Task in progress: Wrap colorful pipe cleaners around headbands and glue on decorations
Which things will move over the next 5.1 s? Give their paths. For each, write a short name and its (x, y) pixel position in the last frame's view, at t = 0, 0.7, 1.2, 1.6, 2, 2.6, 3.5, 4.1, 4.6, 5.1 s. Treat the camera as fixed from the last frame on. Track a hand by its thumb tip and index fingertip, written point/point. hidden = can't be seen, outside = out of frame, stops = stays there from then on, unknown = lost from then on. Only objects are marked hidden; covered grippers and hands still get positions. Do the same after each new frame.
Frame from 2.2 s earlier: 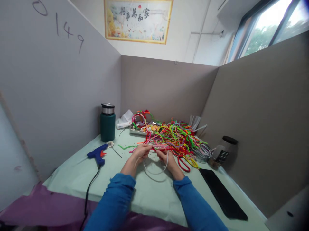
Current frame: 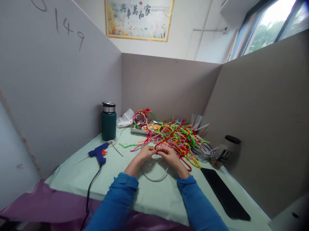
white headband partly wrapped in pink: (155, 167) (155, 166) (156, 166) (154, 166) (155, 166) (155, 167) (155, 168) (156, 168) (157, 159) (157, 158)
red pipe cleaner: (170, 144) (173, 139) (171, 133) (173, 135) (173, 146) (173, 147) (175, 148) (175, 148) (175, 150) (175, 156)
left hand: (159, 151)/(156, 155) (158, 152)/(156, 152) (158, 151)/(156, 151) (158, 150)/(157, 151) (160, 150)/(157, 154) (159, 150)/(155, 154) (160, 151)/(155, 154) (162, 151)/(157, 154) (158, 143)/(153, 146) (156, 142)/(151, 147)
right hand: (157, 152)/(156, 152) (158, 153)/(157, 154) (159, 152)/(158, 152) (158, 153)/(158, 153) (160, 148)/(159, 152) (158, 152)/(157, 152) (160, 149)/(161, 157) (161, 148)/(162, 152) (157, 149)/(160, 154) (157, 149)/(156, 150)

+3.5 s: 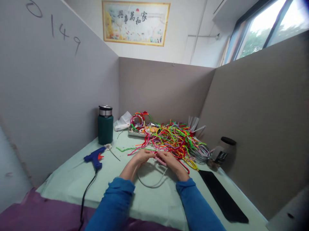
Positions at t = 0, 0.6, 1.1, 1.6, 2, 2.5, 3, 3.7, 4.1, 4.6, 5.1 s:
white headband partly wrapped in pink: (153, 171) (154, 172) (155, 163) (155, 162) (153, 160) (151, 163) (151, 167) (153, 171) (153, 172) (156, 167) (156, 163)
red pipe cleaner: (172, 151) (173, 150) (172, 153) (173, 159) (172, 153) (171, 148) (163, 142) (165, 140) (166, 142) (171, 147) (174, 155)
left hand: (157, 154)/(153, 158) (159, 155)/(154, 157) (155, 146)/(150, 150) (154, 145)/(148, 150) (151, 146)/(146, 149) (152, 148)/(146, 151) (155, 154)/(151, 158) (159, 153)/(154, 159) (159, 156)/(153, 160) (158, 151)/(154, 154) (155, 146)/(151, 149)
right hand: (157, 152)/(158, 160) (158, 151)/(160, 155) (155, 152)/(157, 158) (154, 152)/(153, 153) (160, 149)/(159, 154) (163, 149)/(163, 152) (152, 148)/(152, 152) (158, 148)/(158, 149) (154, 153)/(156, 155) (158, 150)/(159, 153) (155, 150)/(155, 152)

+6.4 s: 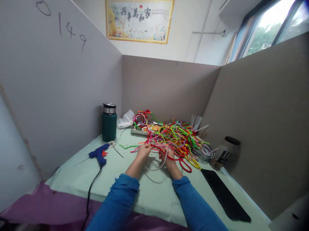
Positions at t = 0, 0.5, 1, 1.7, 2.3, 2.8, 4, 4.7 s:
white headband partly wrapped in pink: (156, 158) (154, 162) (157, 171) (159, 161) (159, 160) (158, 160) (160, 166) (159, 159)
red pipe cleaner: (170, 158) (168, 160) (165, 145) (168, 143) (170, 148) (164, 155) (164, 144) (170, 147)
left hand: (154, 145)/(151, 152) (157, 149)/(154, 152) (160, 154)/(157, 156) (158, 146)/(156, 146) (158, 148)/(157, 147) (157, 145)/(153, 151) (160, 149)/(159, 148) (155, 147)/(155, 147)
right hand: (159, 146)/(159, 153) (161, 148)/(160, 145) (158, 149)/(160, 153) (159, 148)/(160, 149) (160, 147)/(160, 153) (161, 146)/(160, 149) (160, 149)/(160, 150) (159, 148)/(159, 154)

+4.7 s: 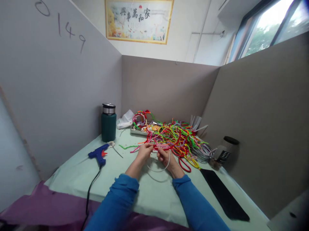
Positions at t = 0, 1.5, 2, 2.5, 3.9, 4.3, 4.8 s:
white headband partly wrapped in pink: (158, 159) (159, 170) (159, 166) (158, 159) (157, 167) (158, 170) (160, 162)
red pipe cleaner: (169, 147) (163, 148) (166, 145) (168, 150) (171, 162) (164, 148) (168, 148)
left hand: (155, 147)/(155, 147) (164, 154)/(158, 157) (163, 151)/(157, 155) (156, 143)/(153, 146) (158, 153)/(157, 156) (162, 152)/(160, 157) (158, 148)/(156, 147)
right hand: (158, 148)/(158, 154) (159, 148)/(159, 150) (161, 148)/(163, 150) (158, 150)/(158, 152) (160, 151)/(158, 147) (160, 147)/(162, 151) (160, 148)/(160, 150)

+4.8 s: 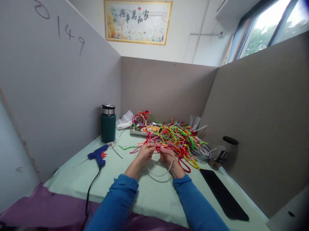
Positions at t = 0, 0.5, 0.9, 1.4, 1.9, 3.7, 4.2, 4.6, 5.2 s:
white headband partly wrapped in pink: (159, 163) (158, 161) (158, 161) (156, 162) (156, 170) (159, 160) (159, 163) (156, 161) (155, 168)
red pipe cleaner: (168, 148) (166, 148) (166, 148) (168, 153) (168, 163) (164, 147) (160, 148) (164, 149) (167, 160)
right hand: (160, 149)/(160, 150) (160, 149)/(160, 149) (160, 149)/(159, 149) (160, 150)/(159, 148) (158, 154)/(156, 151) (161, 148)/(159, 152) (161, 149)/(159, 150) (159, 151)/(162, 151) (159, 153)/(157, 149)

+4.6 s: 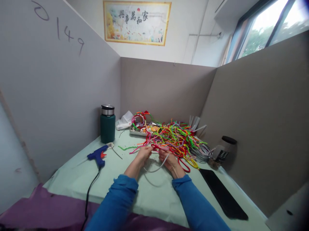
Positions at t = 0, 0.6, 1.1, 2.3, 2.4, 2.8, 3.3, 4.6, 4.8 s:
white headband partly wrapped in pink: (156, 161) (155, 168) (157, 171) (159, 162) (158, 162) (156, 163) (156, 171) (158, 161) (158, 162)
red pipe cleaner: (163, 149) (166, 160) (160, 155) (163, 148) (163, 148) (158, 150) (160, 158) (159, 147) (159, 148)
left hand: (156, 145)/(155, 152) (158, 155)/(155, 157) (161, 153)/(157, 158) (156, 148)/(156, 148) (155, 148)/(155, 149) (154, 149)/(152, 152) (158, 156)/(155, 157) (155, 146)/(156, 147) (156, 149)/(158, 148)

